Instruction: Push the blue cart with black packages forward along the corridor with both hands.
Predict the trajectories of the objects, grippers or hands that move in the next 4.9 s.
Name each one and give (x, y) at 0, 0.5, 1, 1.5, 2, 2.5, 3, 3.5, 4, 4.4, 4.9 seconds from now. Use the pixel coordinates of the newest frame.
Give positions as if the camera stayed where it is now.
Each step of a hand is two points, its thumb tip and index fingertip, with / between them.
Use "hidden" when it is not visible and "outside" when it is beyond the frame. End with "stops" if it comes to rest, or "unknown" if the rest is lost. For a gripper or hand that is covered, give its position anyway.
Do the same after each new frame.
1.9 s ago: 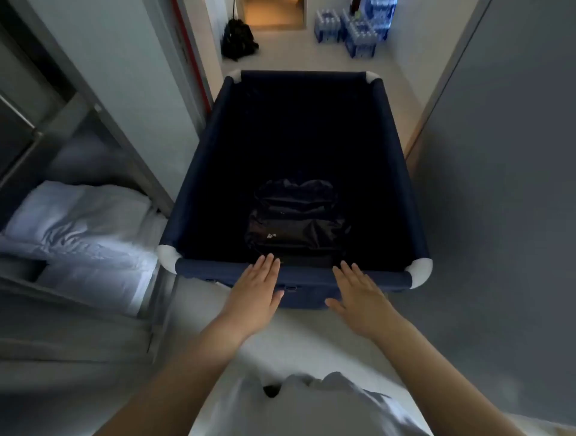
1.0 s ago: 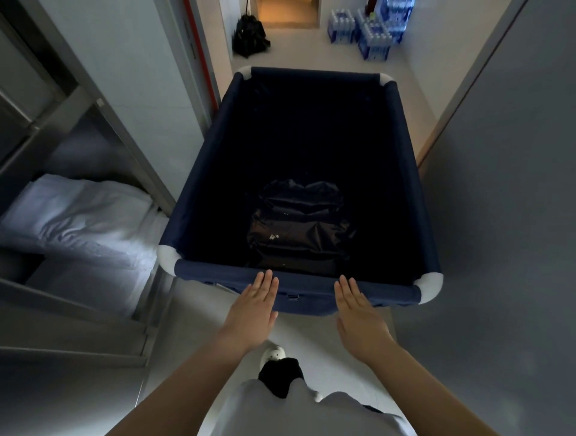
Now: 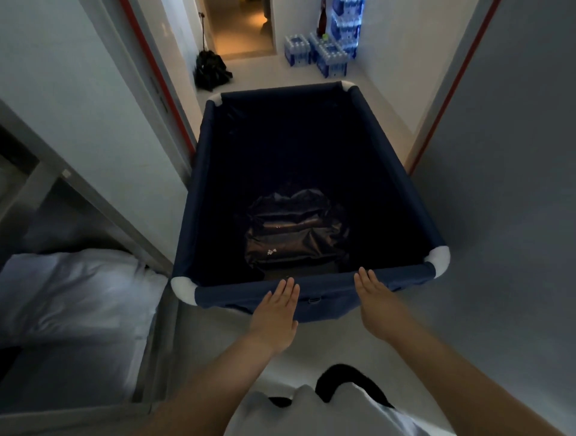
blue fabric laundry cart: (299, 189) (298, 160) (302, 143) (304, 129) (301, 110) (299, 95) (300, 85) (308, 69) (315, 57) (316, 47) (315, 35)
left hand: (296, 311)/(295, 277) (292, 273)/(292, 245) (290, 245)/(287, 221) (286, 225)/(283, 202) (282, 198)/(280, 178) (279, 175)/(279, 155) (279, 157)/(280, 137) (282, 135)/(284, 118) (288, 118)/(289, 101) (291, 105)/(292, 90) (294, 88)/(298, 75)
right hand: (365, 303)/(358, 266) (359, 259)/(349, 230) (351, 233)/(339, 208) (343, 217)/(332, 193) (334, 193)/(326, 171) (331, 172)/(322, 153) (329, 156)/(321, 139) (330, 138)/(322, 119) (329, 122)/(324, 103) (331, 107)/(325, 90) (326, 89)/(327, 75)

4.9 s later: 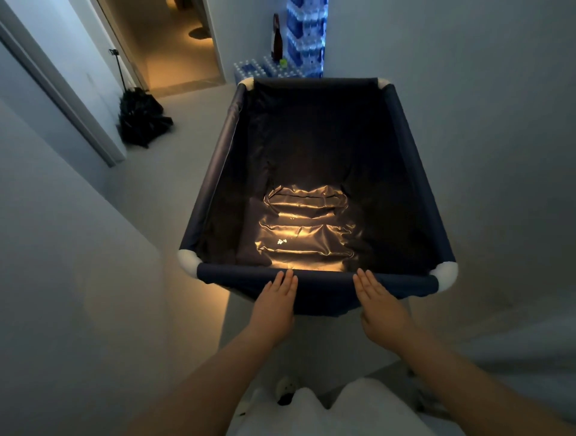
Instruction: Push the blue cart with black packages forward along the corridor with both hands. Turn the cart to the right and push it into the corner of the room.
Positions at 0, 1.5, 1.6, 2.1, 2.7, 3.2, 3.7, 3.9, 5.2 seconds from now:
blue fabric laundry cart: (317, 182) (312, 115) (306, 112) (275, 109) (263, 103) (262, 91) (254, 69) (267, 72) (285, 72)
left hand: (293, 301)/(295, 267) (261, 195)/(260, 173) (246, 189)/(245, 165) (182, 155)/(184, 133) (154, 94)/(163, 75) (181, 67)/(191, 51) (224, 55)/(237, 45) (242, 60)/(255, 53) (256, 77)/(265, 78)
right hand: (361, 304)/(357, 268) (296, 198)/(300, 178) (277, 189)/(281, 170) (214, 152)/(224, 136) (224, 117)/(239, 108) (229, 102)/(244, 93) (238, 95)/(254, 90) (246, 89)/(260, 88) (254, 85)/(253, 91)

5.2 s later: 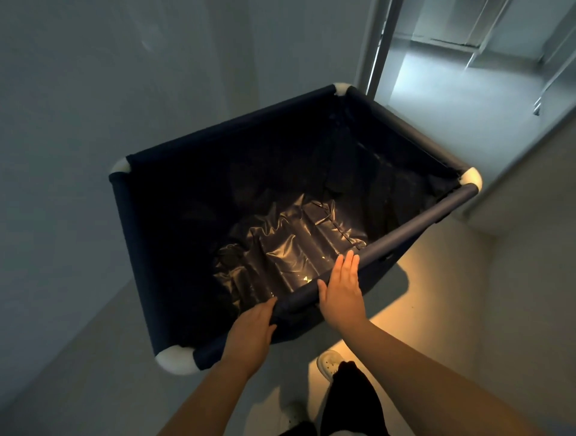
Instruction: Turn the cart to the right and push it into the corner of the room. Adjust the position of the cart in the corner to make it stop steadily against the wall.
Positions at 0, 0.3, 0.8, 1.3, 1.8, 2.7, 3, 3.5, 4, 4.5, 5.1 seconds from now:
blue fabric laundry cart: (284, 220) (268, 230) (243, 263) (245, 307) (261, 307) (289, 203) (303, 183) (329, 151) (333, 142) (326, 150) (296, 165)
left hand: (277, 320)/(273, 292) (264, 332)/(259, 304) (238, 378)/(233, 345) outside/(277, 394) (319, 425)/(320, 387) (302, 311)/(311, 277) (295, 289)/(314, 250) (290, 262)/(317, 230) (290, 244)/(313, 224) (283, 256)/(310, 229) (253, 274)/(273, 246)
right hand: (319, 277)/(343, 254) (305, 286)/(330, 263) (281, 320)/(306, 292) (316, 358)/(333, 321) (343, 342)/(355, 306) (345, 268)/(344, 241) (387, 237)/(349, 219) (379, 221)/(351, 213) (373, 214)/(351, 213) (375, 220)/(343, 218) (341, 231)/(309, 232)

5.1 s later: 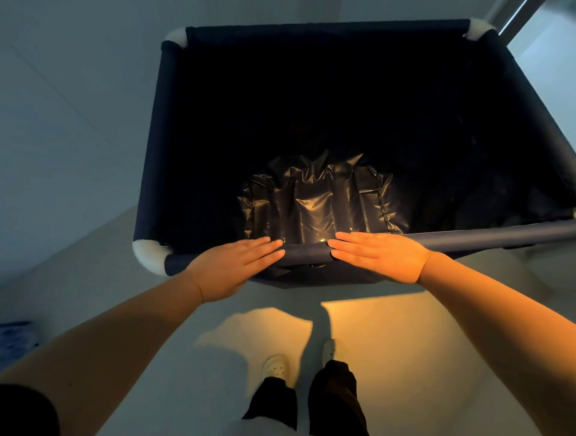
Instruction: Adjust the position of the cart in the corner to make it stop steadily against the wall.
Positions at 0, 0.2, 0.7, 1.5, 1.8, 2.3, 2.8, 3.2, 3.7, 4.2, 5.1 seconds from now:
blue fabric laundry cart: (347, 148) (325, 148) (260, 159) (222, 186) (248, 191) (303, 184) (365, 146) (416, 113) (427, 95) (400, 92) (281, 125)
left hand: (244, 271)/(279, 248) (215, 272)/(251, 248) (163, 289)/(191, 264) (138, 339)/(159, 314) (175, 350)/(199, 321) (241, 348)/(268, 311) (299, 304)/(323, 267) (343, 232)/(348, 213) (322, 191)/(338, 164) (301, 175)/(317, 148) (189, 222)/(198, 197)
right hand: (373, 255)/(332, 244) (350, 257)/(306, 245) (290, 272)/(252, 261) (274, 296)/(226, 296) (306, 296)/(263, 302) (362, 279)/(323, 289) (408, 252)/(378, 251) (435, 226)/(403, 215) (423, 194)/(397, 174) (399, 175)/(377, 160) (300, 211)/(265, 203)

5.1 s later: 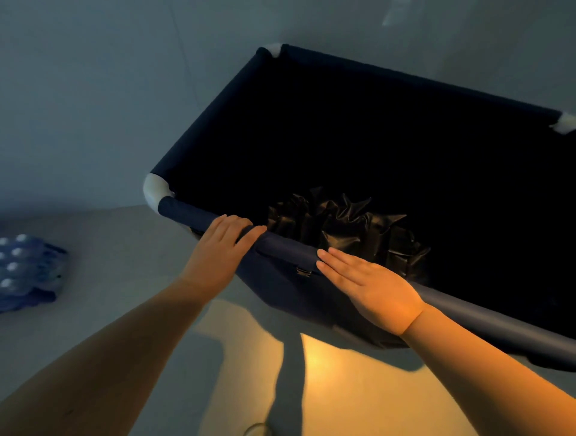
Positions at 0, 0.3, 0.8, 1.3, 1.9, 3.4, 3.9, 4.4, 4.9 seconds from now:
blue fabric laundry cart: (378, 189) (314, 187) (235, 236) (211, 264) (245, 248) (406, 190) (370, 198) (334, 199) (303, 196)
left hand: (236, 241)/(257, 221) (167, 261)/(188, 237) (74, 355)/(99, 316) (80, 423)/(121, 382) (188, 370)/(221, 360) (318, 256)/(334, 234) (298, 286)/(296, 248) (325, 282)/(330, 254) (262, 266)/(270, 241)
right hand: (355, 289)/(321, 261) (299, 293)/(259, 270) (245, 337)/(194, 330) (251, 380)/(213, 371) (280, 346)/(284, 314) (400, 256)/(428, 241) (370, 267)/(398, 245) (408, 294)/(435, 265) (350, 283)/(374, 255)

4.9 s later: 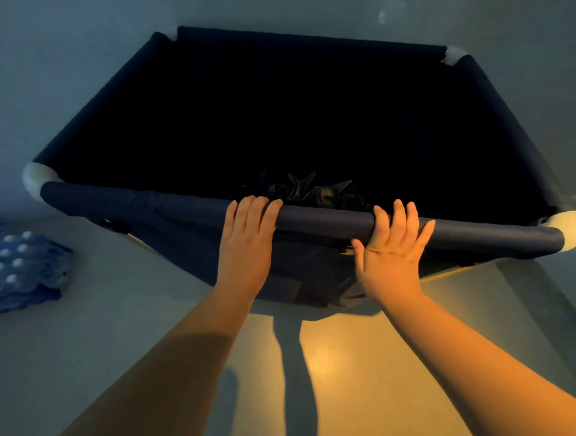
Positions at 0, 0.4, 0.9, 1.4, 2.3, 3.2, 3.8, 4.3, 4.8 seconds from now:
blue fabric laundry cart: (304, 151) (263, 149) (232, 156) (265, 168) (387, 132) (497, 95) (519, 87) (513, 80) (518, 77)
left hand: (264, 228)/(271, 198) (234, 226)/(219, 199) (230, 238)/(212, 215) (291, 255)/(285, 229) (408, 213)/(411, 181) (516, 166)/(533, 134) (515, 155)/(540, 117) (523, 147)/(543, 112) (533, 147)/(556, 108)
right hand: (357, 243)/(381, 211) (353, 243)/(357, 206) (357, 236)/(357, 209) (420, 232)/(427, 203) (525, 208)/(533, 172) outside outside outside outside

